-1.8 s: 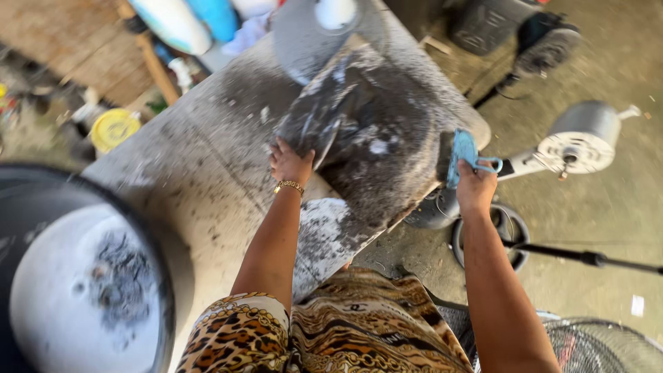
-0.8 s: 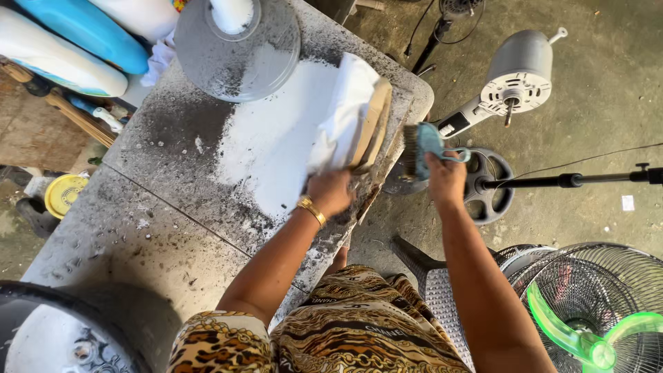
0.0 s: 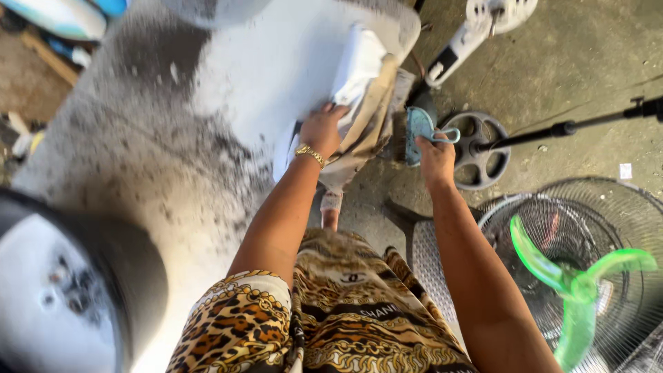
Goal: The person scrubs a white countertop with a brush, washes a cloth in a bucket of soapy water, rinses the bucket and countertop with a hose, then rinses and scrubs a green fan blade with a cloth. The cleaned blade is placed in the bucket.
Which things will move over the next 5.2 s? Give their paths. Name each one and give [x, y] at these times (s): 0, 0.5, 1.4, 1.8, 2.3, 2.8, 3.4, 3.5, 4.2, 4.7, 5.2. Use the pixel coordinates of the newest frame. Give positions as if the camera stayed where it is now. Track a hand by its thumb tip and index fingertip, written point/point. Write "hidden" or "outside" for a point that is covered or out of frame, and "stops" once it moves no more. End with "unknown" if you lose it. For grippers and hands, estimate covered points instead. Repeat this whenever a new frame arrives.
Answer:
white cloth bag with tan straps: [347, 114] [348, 165] [302, 183] [302, 183] [302, 183] [302, 183] [302, 183] [302, 183] hidden hidden hidden
small light blue hand brush: [416, 136] [411, 185] [380, 59] [245, 122] [221, 115] [286, 96] [341, 45] [339, 38] outside outside outside
left hand: [331, 131]/[347, 111] [376, 187]/[378, 179] [282, 172]/[286, 154] [201, 133]/[198, 111] [173, 122]/[171, 105] [192, 100]/[191, 83] [243, 67]/[240, 50] [254, 60]/[251, 43] [309, 19]/[304, 7] [305, 17]/[299, 7] [267, 25]/[261, 16]
right hand: [421, 138]/[424, 134] [410, 185]/[413, 187] [380, 78]/[385, 67] [259, 132]/[254, 123] [228, 120]/[225, 120] [297, 98]/[295, 89] [345, 47]/[354, 46] [340, 40]/[349, 34] outside outside outside

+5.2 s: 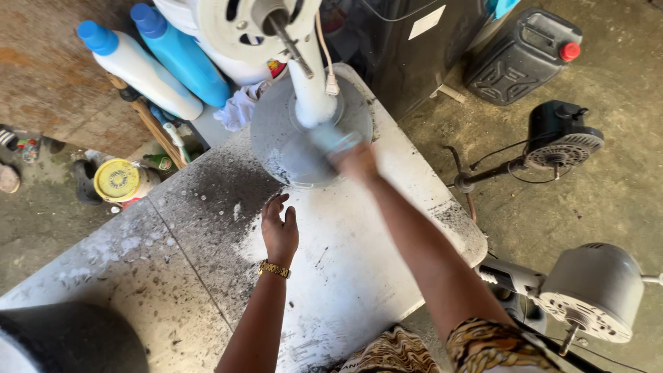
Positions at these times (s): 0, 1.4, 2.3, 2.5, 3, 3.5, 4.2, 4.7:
small light blue hand brush: [331, 141] [338, 39] [423, 67] [408, 50] [479, 85] [458, 121] [412, 207] [522, 250]
left hand: [290, 209]/[287, 198] [288, 180]/[287, 173] [352, 176]/[342, 147] [370, 172]/[361, 137] [373, 170]/[364, 130] [369, 174]/[361, 133] [354, 182]/[340, 140] [372, 260]/[373, 226]
right hand: [340, 159]/[346, 151] [338, 50]/[349, 43] [414, 84]/[422, 82] [412, 66]/[420, 62] [457, 103]/[462, 107] [450, 129]/[451, 134] [431, 210]/[437, 198] [504, 261]/[519, 252]

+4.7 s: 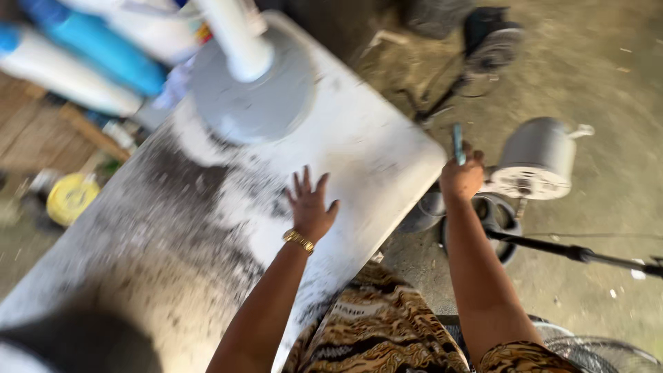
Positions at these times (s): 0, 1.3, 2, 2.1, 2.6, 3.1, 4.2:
small light blue hand brush: [458, 144] [221, 153] [261, 236] [244, 230] [137, 155] [164, 129] [166, 59]
left hand: [338, 203]/[326, 174] [222, 217]/[201, 208] [133, 213]/[110, 208] [126, 215]/[104, 210] [138, 223]/[121, 219] [120, 220]/[102, 215] [214, 178]/[198, 169]
right hand: [448, 160]/[457, 147] [238, 141]/[235, 131] [261, 221]/[257, 223] [254, 216]/[255, 215] [162, 156]/[168, 153] [178, 125]/[187, 122] [188, 51]/[182, 50]

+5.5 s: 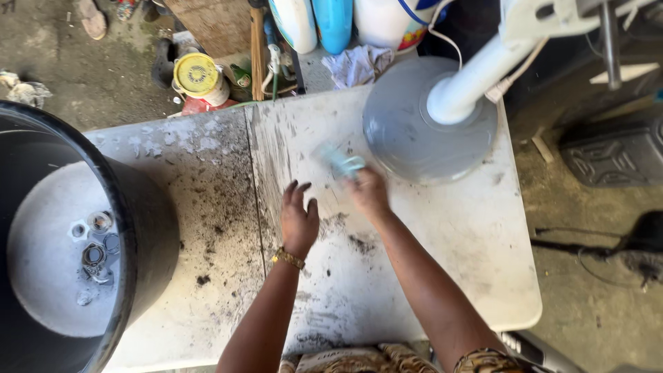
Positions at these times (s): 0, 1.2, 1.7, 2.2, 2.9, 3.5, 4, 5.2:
small light blue hand brush: [340, 163] [302, 154] [225, 275] [409, 213] [472, 301] hidden hidden hidden
large black plastic basin: [52, 243] [52, 243] [52, 243] [52, 243] [157, 309] [271, 370] [279, 353] [279, 353]
left hand: [314, 200]/[310, 185] [174, 204]/[163, 184] [161, 198]/[147, 179] [190, 235]/[176, 211] [248, 295]/[254, 263] [327, 278]/[290, 239] [361, 309]/[365, 278] [307, 263]/[311, 253]
right hand: [352, 180]/[353, 172] [314, 170]/[315, 162] [246, 278]/[247, 274] [403, 204]/[427, 206] [282, 284]/[281, 273] [484, 341]/[482, 324] [401, 324]/[420, 295] [328, 213]/[357, 186]

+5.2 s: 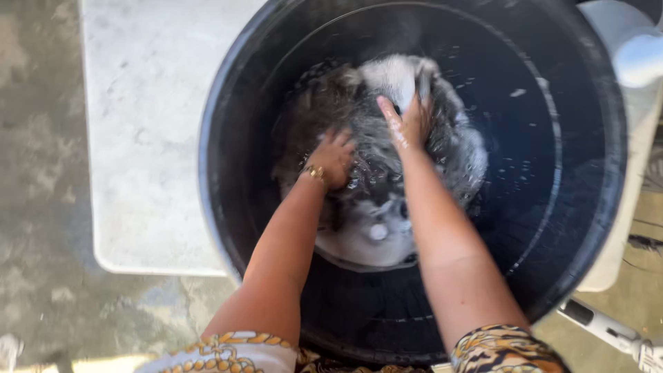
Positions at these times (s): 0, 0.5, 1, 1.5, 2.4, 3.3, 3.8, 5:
white round fan cap: [378, 231] [378, 231] hidden hidden hidden [499, 122] outside [652, 216]
black plastic fan knob: hidden hidden hidden hidden hidden [422, 84] hidden [589, 195]
left hand: [344, 155]/[346, 148] [367, 135]/[357, 103] [363, 130]/[360, 116] [346, 148]/[342, 143] [335, 164]/[336, 147] [424, 113]/[432, 93] [565, 29]/[560, 13] [343, 143]/[333, 103]
right hand: [376, 101]/[413, 72] [424, 145]/[453, 132] [394, 175]/[425, 152] [409, 180]/[434, 155] [366, 102]/[361, 94] [482, 120]/[490, 117] [582, 85]/[595, 70] [425, 74]/[444, 50]

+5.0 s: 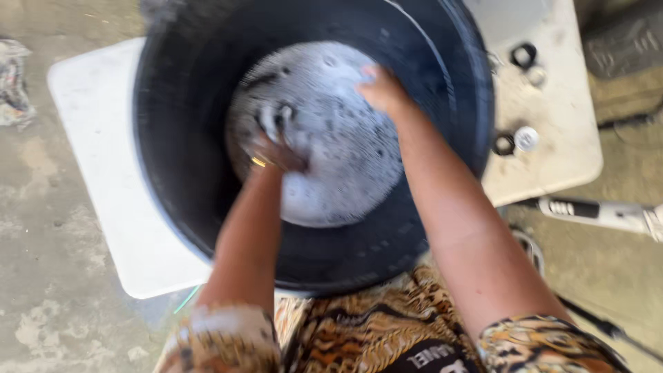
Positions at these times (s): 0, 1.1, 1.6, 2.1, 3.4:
left hand: [309, 155]/[293, 127] [322, 166]/[319, 156] [308, 128]/[305, 95] [305, 192]/[300, 178] [586, 70]/[578, 46]
right hand: [355, 84]/[365, 63] [330, 186]/[330, 186] [399, 132]/[411, 121] [311, 211]/[317, 207] [563, 71]/[545, 67]

